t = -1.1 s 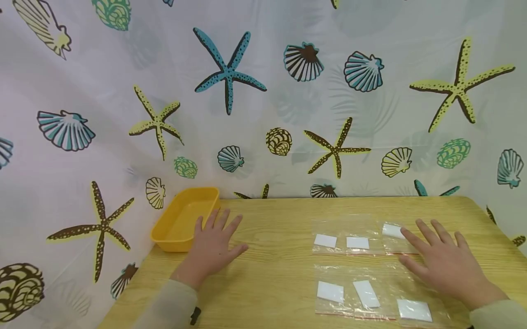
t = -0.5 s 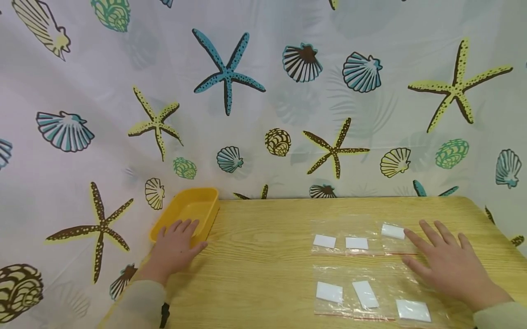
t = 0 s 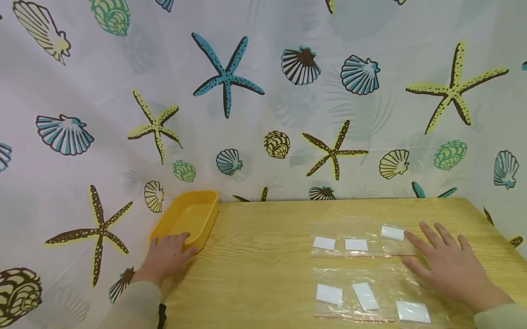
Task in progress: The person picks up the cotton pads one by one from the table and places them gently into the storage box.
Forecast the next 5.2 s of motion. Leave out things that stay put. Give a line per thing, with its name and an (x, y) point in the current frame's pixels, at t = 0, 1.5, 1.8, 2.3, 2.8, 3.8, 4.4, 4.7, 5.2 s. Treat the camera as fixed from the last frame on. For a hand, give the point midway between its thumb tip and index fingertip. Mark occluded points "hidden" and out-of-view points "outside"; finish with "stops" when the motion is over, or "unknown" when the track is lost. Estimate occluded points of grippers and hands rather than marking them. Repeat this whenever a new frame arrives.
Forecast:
yellow plastic storage box: (185, 220) (194, 224) (201, 227) (212, 230) (231, 234) (273, 248) (280, 254) stops
left hand: (188, 233) (195, 244) (203, 247) (220, 250) (238, 257) (276, 281) (285, 285) (289, 285) (255, 235)

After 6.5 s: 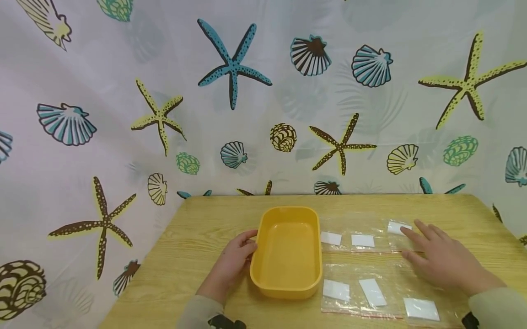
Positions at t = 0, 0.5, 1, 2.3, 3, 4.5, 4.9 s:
white cotton pad in clear bag: (399, 228) (399, 228) (397, 229) (397, 230) (386, 223) (312, 242) (296, 242)
right hand: (372, 233) (370, 226) (366, 228) (371, 225) (361, 220) (296, 235) (282, 235)

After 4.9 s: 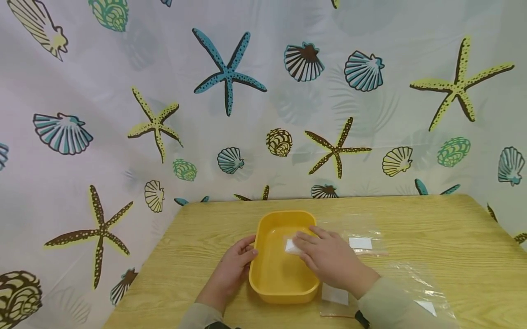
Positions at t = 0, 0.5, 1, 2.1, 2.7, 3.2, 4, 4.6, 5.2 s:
white cotton pad in clear bag: (294, 246) (284, 244) (290, 261) stops
right hand: (279, 239) (270, 236) (272, 238) (304, 224) (327, 225) (333, 230) unknown

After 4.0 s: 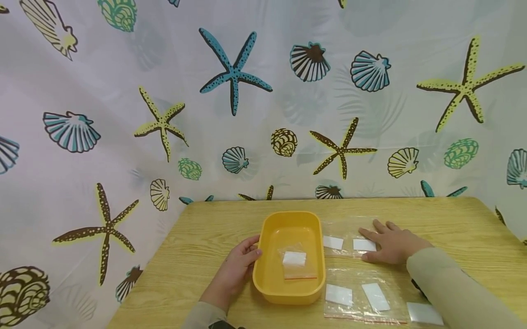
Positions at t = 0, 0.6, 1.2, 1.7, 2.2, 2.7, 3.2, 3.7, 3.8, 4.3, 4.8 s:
white cotton pad in clear bag: (365, 242) (365, 240) (363, 235) (361, 233) (343, 234) (319, 239) (300, 247) (290, 247) (289, 248) (290, 262) (290, 262)

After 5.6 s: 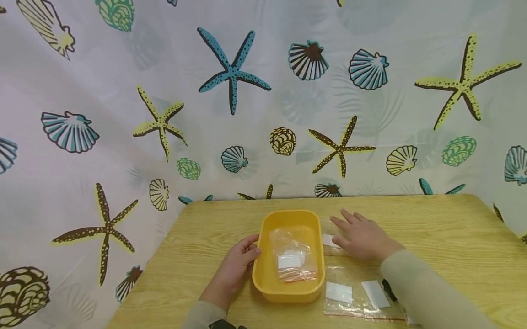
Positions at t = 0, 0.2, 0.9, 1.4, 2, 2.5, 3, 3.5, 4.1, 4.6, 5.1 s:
white cotton pad in clear bag: (330, 240) (330, 240) (332, 240) (332, 236) (335, 235) (336, 232) (338, 225) (325, 225) (306, 235) (294, 240) (293, 253)
right hand: (312, 221) (314, 222) (309, 233) (313, 229) (318, 228) (319, 226) (320, 220) (310, 219) (291, 228) (280, 232) (275, 234)

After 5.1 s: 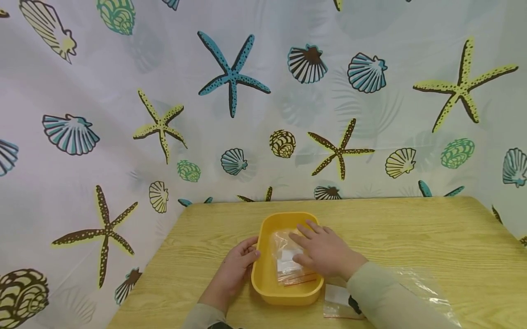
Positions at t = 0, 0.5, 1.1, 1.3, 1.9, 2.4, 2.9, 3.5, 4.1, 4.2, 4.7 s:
white cotton pad in clear bag: (337, 295) (337, 295) (337, 295) (337, 295) (337, 295) (337, 295) (338, 295) (340, 288) (344, 273) (344, 271) (336, 256)

